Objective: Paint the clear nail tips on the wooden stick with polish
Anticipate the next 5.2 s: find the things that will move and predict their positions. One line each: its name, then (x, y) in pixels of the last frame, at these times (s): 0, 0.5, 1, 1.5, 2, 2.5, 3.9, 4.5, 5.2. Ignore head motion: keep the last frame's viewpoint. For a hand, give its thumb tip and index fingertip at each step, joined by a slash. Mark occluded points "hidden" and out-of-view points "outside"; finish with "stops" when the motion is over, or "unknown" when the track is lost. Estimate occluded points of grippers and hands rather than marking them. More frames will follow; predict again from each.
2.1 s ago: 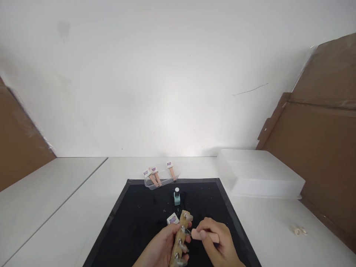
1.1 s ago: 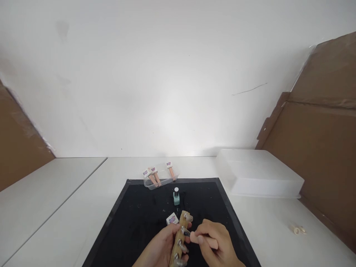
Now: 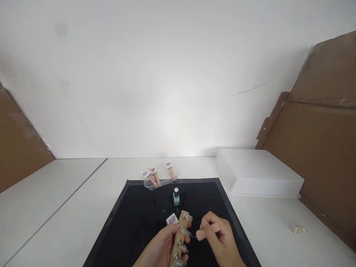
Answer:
polish brush with peach handle: (207, 232) (206, 236) (198, 242) (203, 242) (202, 242) (199, 245) (203, 250) (206, 241) (194, 248)
left hand: (180, 221)/(189, 225) (180, 221)/(189, 224) (181, 222)/(189, 225) (180, 221)/(190, 224) (180, 220)/(187, 232) (180, 221)/(188, 226) (180, 220)/(186, 223) stops
right hand: (202, 219)/(204, 236) (204, 226)/(202, 241) (194, 236)/(191, 246) (198, 233)/(200, 250) (199, 238)/(195, 245) (196, 240)/(191, 246) (201, 240)/(198, 254) (202, 232)/(202, 248) (189, 243)/(187, 253)

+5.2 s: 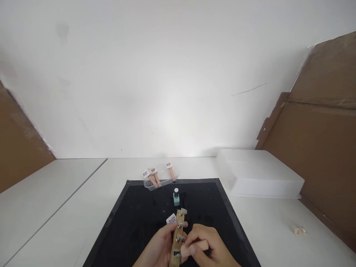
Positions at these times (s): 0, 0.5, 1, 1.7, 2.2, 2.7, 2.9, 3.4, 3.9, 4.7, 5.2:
polish brush with peach handle: (194, 248) (196, 247) (202, 243) (194, 245) (199, 241) (194, 248) (191, 250) (195, 246) (198, 244) (193, 244) (198, 242)
right hand: (188, 244)/(186, 254) (192, 242)/(191, 252) (197, 234)/(197, 249) (189, 240)/(186, 249) (191, 227)/(193, 246) (191, 244)/(184, 251) (188, 251)/(182, 254) (191, 242)/(188, 253) (193, 239)/(191, 251) (189, 242)/(185, 248) (189, 229)/(191, 247)

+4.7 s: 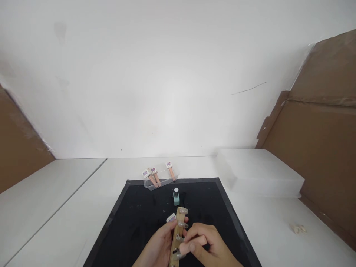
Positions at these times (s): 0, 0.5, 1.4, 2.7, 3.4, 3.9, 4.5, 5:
polish brush with peach handle: (192, 244) (198, 242) (191, 251) (193, 249) (202, 240) (201, 243) (192, 255) (200, 246)
left hand: (178, 219)/(187, 219) (178, 219)/(187, 220) (177, 219)/(184, 220) (179, 219)/(185, 221) (178, 219)/(186, 220) (178, 218)/(186, 220) (177, 216)/(186, 215) (175, 214)/(183, 212)
right hand: (189, 243)/(184, 248) (189, 230)/(190, 247) (189, 251)/(183, 256) (190, 245)/(185, 255) (198, 233)/(199, 249) (196, 232)/(195, 248) (189, 254)/(184, 261) (194, 237)/(196, 254)

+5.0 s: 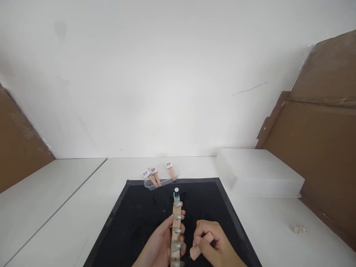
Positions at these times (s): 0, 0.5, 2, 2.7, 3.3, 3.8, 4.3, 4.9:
polish brush with peach handle: (201, 245) (197, 247) (201, 238) (202, 240) (200, 244) (197, 252) (200, 246) (202, 243)
right hand: (195, 237)/(198, 254) (191, 244)/(187, 253) (194, 229)/(195, 243) (197, 230)/(196, 245) (194, 236)/(193, 252) (195, 251)/(189, 259) (195, 241)/(192, 254) (197, 237)/(196, 250)

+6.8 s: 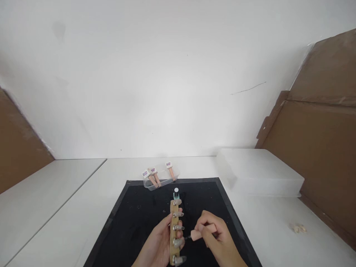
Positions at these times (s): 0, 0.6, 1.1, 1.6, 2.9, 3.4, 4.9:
polish brush with peach handle: (202, 232) (199, 234) (199, 237) (202, 230) (203, 231) (199, 230) (204, 224)
right hand: (198, 223)/(198, 237) (195, 226)/(194, 239) (195, 229)/(193, 242) (198, 222)/(198, 234) (199, 222)/(198, 236) (196, 224)/(192, 233) (200, 215)/(201, 228)

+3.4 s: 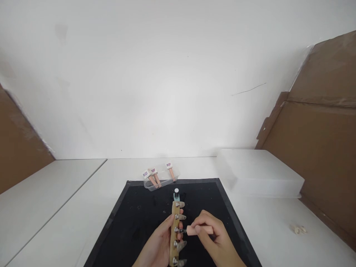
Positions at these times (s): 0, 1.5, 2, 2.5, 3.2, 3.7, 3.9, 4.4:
polish brush with peach handle: (199, 231) (204, 225) (204, 227) (198, 234) (200, 236) (204, 229) stops
left hand: (176, 215)/(182, 213) (174, 216)/(180, 211) (174, 216)/(181, 213) (176, 216)/(182, 214) (175, 215)/(182, 213) (177, 216)/(185, 217) (178, 218)/(186, 219) (178, 221)/(188, 220)
right hand: (196, 224)/(192, 234) (200, 216)/(201, 229) (202, 216)/(197, 227) (194, 231)/(187, 234) (197, 234)/(190, 238) (200, 223)/(195, 230) (200, 225)/(194, 230) (197, 228)/(193, 233)

